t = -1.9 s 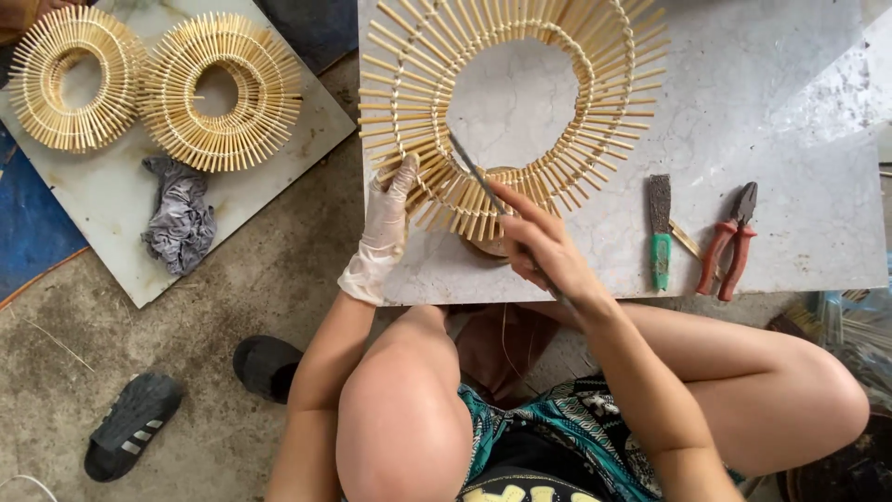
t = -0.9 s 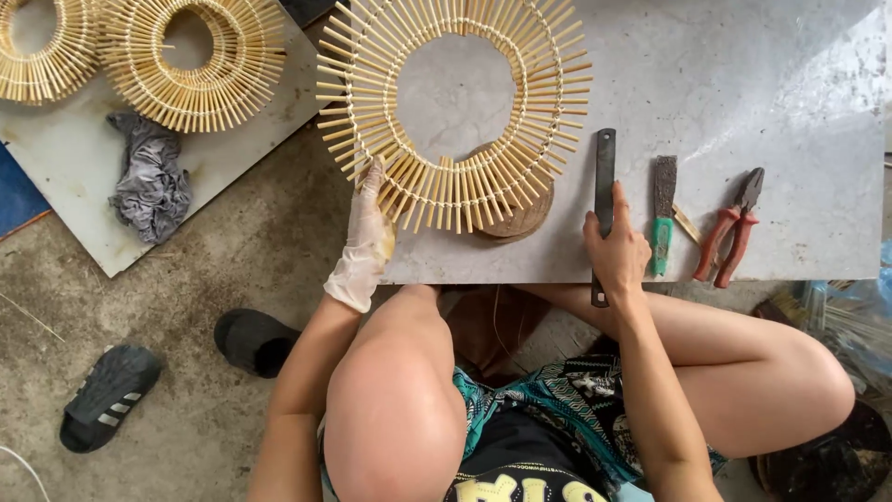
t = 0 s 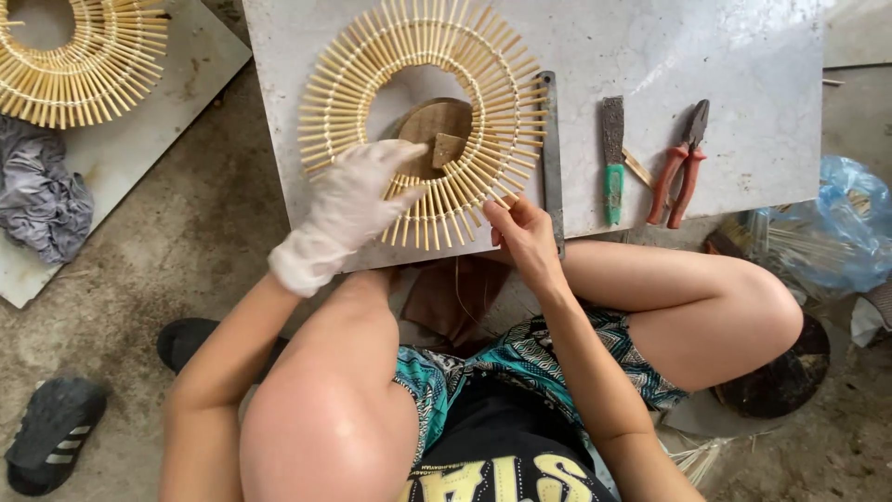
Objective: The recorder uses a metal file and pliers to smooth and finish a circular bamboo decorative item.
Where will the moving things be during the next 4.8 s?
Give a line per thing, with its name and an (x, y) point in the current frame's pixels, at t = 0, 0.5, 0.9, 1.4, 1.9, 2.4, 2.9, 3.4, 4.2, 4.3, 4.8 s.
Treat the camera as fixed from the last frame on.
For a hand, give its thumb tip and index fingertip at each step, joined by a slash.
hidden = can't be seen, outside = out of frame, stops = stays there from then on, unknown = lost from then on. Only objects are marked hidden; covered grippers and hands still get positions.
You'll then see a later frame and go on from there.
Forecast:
circular woven bamboo frame: (422, 123) (435, 139) (437, 139) (406, 110) (390, 109) (382, 109) (371, 105) (371, 95) (378, 105) (383, 106) (390, 111)
red-handled pliers: (683, 162) (683, 162) (683, 162) (683, 162) (683, 162) (683, 162) (683, 162) (688, 157) (533, 251) (536, 254) (543, 267)
left hand: (423, 194)/(422, 161) (466, 221)/(461, 170) (469, 216)/(460, 167) (461, 210)/(449, 156) (452, 199)/(436, 144) (447, 194)/(430, 146) (447, 187)/(427, 141) (451, 189)/(430, 143) (447, 201)/(432, 148) (447, 202)/(433, 149) (449, 204)/(435, 156)
right hand: (491, 206)/(485, 212) (509, 221)/(507, 230) (517, 220)/(516, 228) (508, 205)/(505, 218) (505, 191)/(499, 206) (490, 194)/(488, 205) (490, 184)/(489, 202) (669, 164)/(717, 150) (526, 259)/(530, 213) (532, 262)/(528, 231) (531, 275)/(516, 267)

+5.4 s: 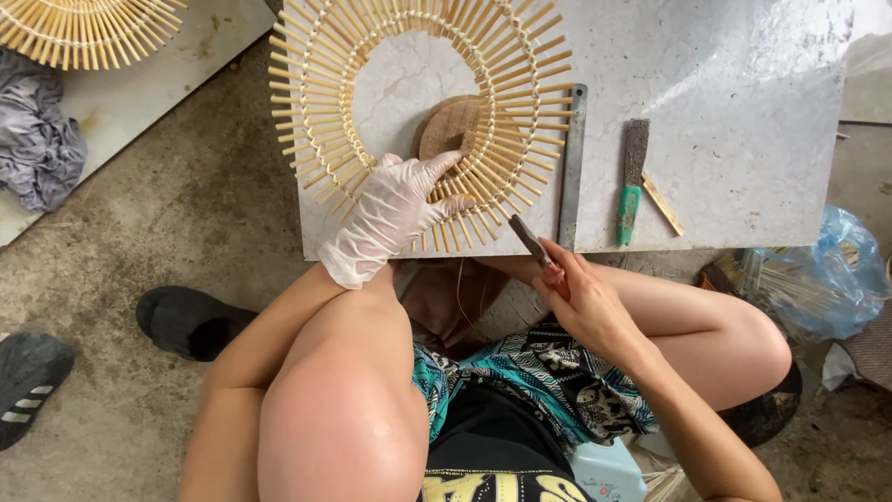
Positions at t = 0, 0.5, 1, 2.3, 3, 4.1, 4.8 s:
circular woven bamboo frame: (420, 103) (416, 100) (427, 104) (400, 66) (410, 80) (391, 76) (437, 146)
red-handled pliers: (552, 273) (543, 275) (552, 286) (701, 189) stops
round wooden block with square knob: (466, 146) (466, 146) (466, 146) (466, 146) (466, 146) (576, 91) (609, 64)
left hand: (467, 202)/(456, 151) (466, 200)/(453, 153) (470, 201)/(458, 157) (477, 178)/(453, 131) (479, 181)/(455, 131) (331, 106)/(321, 73) (401, 183)/(372, 133)
right hand: (546, 281)/(552, 235) (535, 282)/(539, 248) (535, 293)/(522, 272) (501, 209)/(496, 209) (515, 192)/(508, 215) (574, 98)/(594, 65) (458, 92)/(483, 85)

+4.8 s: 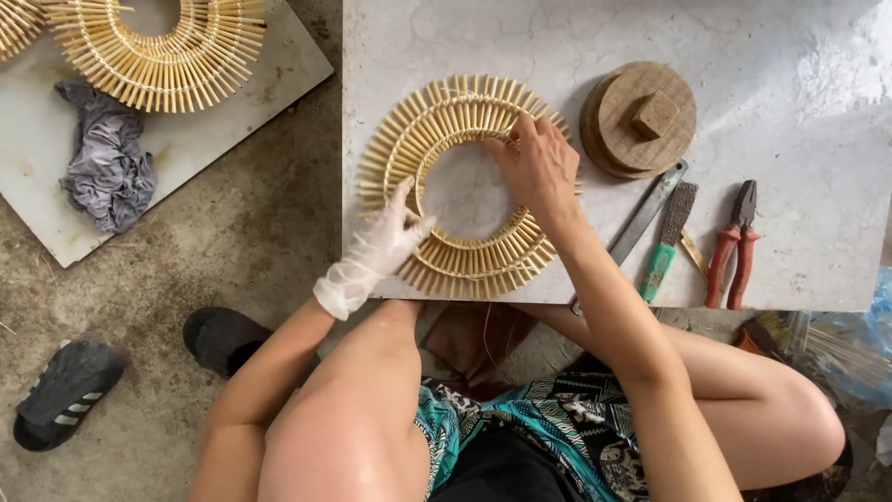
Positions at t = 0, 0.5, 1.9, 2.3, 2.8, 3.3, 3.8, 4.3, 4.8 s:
left hand: (431, 219)/(408, 170) (439, 254)/(409, 195) (410, 191)/(403, 151) (406, 198)/(386, 151) (426, 231)/(402, 178) (419, 224)/(401, 182) (407, 183)/(390, 146) (413, 195)/(409, 152) (411, 171)/(407, 152)
right hand: (491, 137)/(516, 131) (470, 141)/(502, 144) (544, 203)/(551, 197) (512, 173)/(523, 161) (454, 139)/(481, 125) (455, 132)/(482, 129) (534, 159)/(533, 143) (448, 128)/(469, 121) (637, 109)/(669, 87)

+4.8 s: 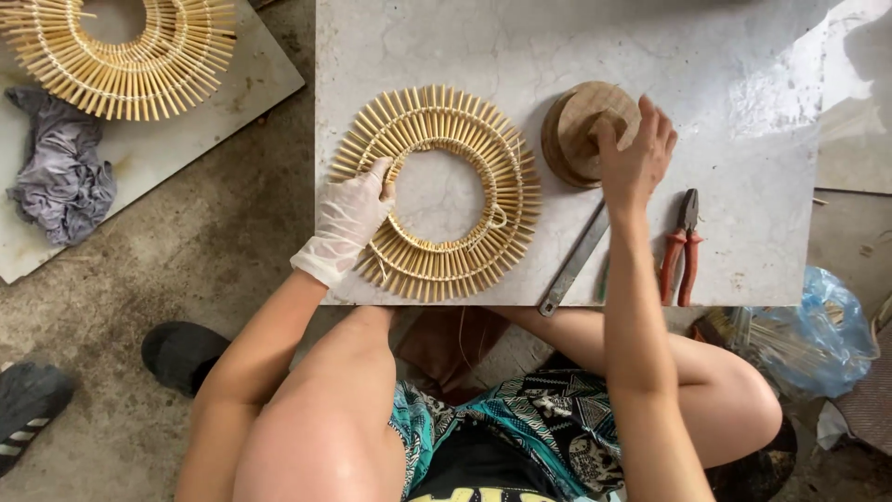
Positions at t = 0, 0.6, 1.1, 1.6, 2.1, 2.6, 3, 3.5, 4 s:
circular woven bamboo frame: (435, 192) (350, 143) (463, 192) (461, 182) (447, 186) (458, 179) (460, 184) (448, 185) (448, 187)
long flat metal file: (583, 248) (583, 248) (583, 248) (583, 248) (583, 248) (604, 225) (577, 312) (572, 286) (576, 276)
round wooden block with square knob: (592, 134) (513, 204) (467, 187) stops
left hand: (391, 182)/(386, 164) (289, 164)/(281, 141) (406, 187)/(401, 159) (408, 180)/(404, 150) (476, 213)/(457, 142) (481, 202)/(448, 144) (483, 195)/(437, 152) (477, 200)/(469, 143) (476, 198)/(468, 143)
right hand: (604, 122)/(631, 102) (494, 207)/(518, 175) (563, 205)/(570, 187) (555, 197)/(566, 181) (587, 243)/(615, 228) (594, 240)/(641, 209) (578, 280)/(568, 262) (557, 253)/(566, 220) (560, 239)/(567, 205)

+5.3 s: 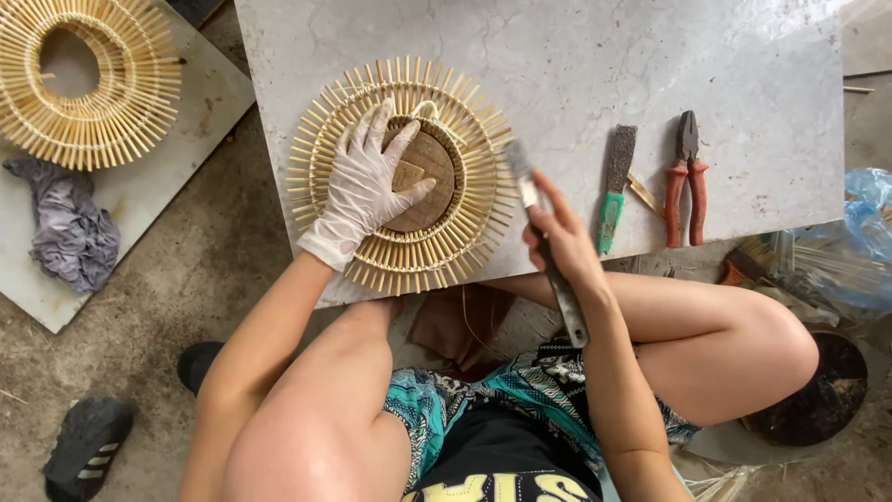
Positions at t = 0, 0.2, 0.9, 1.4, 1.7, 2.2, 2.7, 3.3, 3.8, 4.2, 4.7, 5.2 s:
long flat metal file: (546, 244) (534, 248) (548, 210) (533, 232) (537, 236) (545, 210) (550, 205) (517, 173) (534, 225) (551, 232) (557, 239) (543, 232)
left hand: (432, 186)/(412, 117) (435, 184)/(405, 118) (434, 188)/(408, 112) (431, 179)/(408, 108) (431, 181)/(409, 112) (428, 182)/(406, 116) (433, 200)/(413, 114) (435, 195)/(416, 121) (433, 187)/(410, 108) (432, 184)/(380, 104) (434, 192)/(399, 120) (437, 185)/(403, 119)
right hand: (527, 211)/(531, 173) (534, 204)/(540, 169) (529, 180)/(526, 142) (543, 186)/(555, 148) (529, 192)/(532, 157) (532, 178)/(539, 141) (539, 171)/(545, 134) (514, 136)/(518, 98) (516, 189)/(517, 151) (540, 197)/(551, 155) (541, 208)/(551, 170) (520, 197)/(524, 159)

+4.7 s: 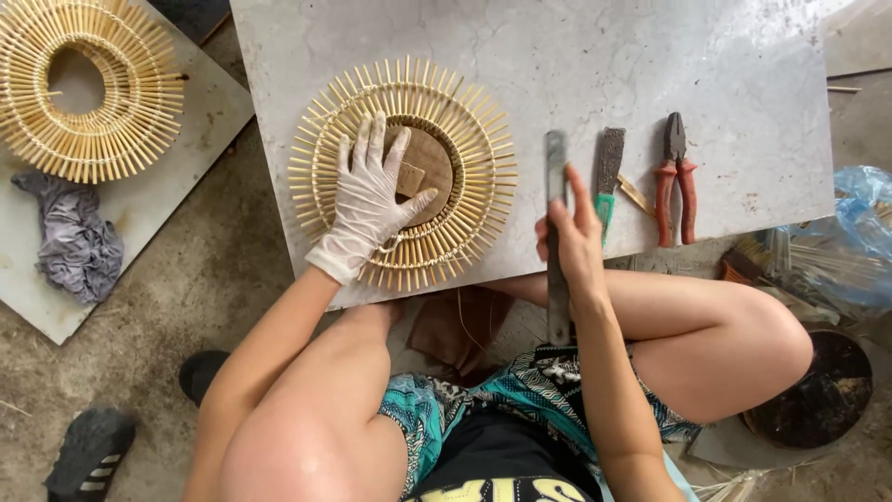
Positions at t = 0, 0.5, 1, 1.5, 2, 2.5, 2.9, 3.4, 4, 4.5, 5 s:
long flat metal file: (557, 238) (538, 234) (539, 227) (539, 236) (572, 230) (558, 241) (534, 254) (558, 257) (560, 265) (564, 244) (556, 229)
left hand: (436, 191)/(402, 120) (439, 185)/(406, 119) (439, 177)/(401, 113) (450, 179)/(426, 102) (439, 201)/(412, 118) (441, 194)/(401, 118) (440, 188)/(401, 126) (440, 183)/(394, 120) (442, 188)/(395, 109) (454, 186)/(412, 113) (454, 178)/(400, 109)
right hand: (542, 207)/(553, 170) (521, 197)/(525, 159) (522, 194)/(522, 158) (536, 264)/(526, 215) (550, 205)/(556, 160) (540, 212)/(551, 170) (530, 218)/(540, 182) (547, 227)/(564, 184) (547, 233)/(557, 193) (549, 214)/(556, 178) (540, 204)/(543, 165)

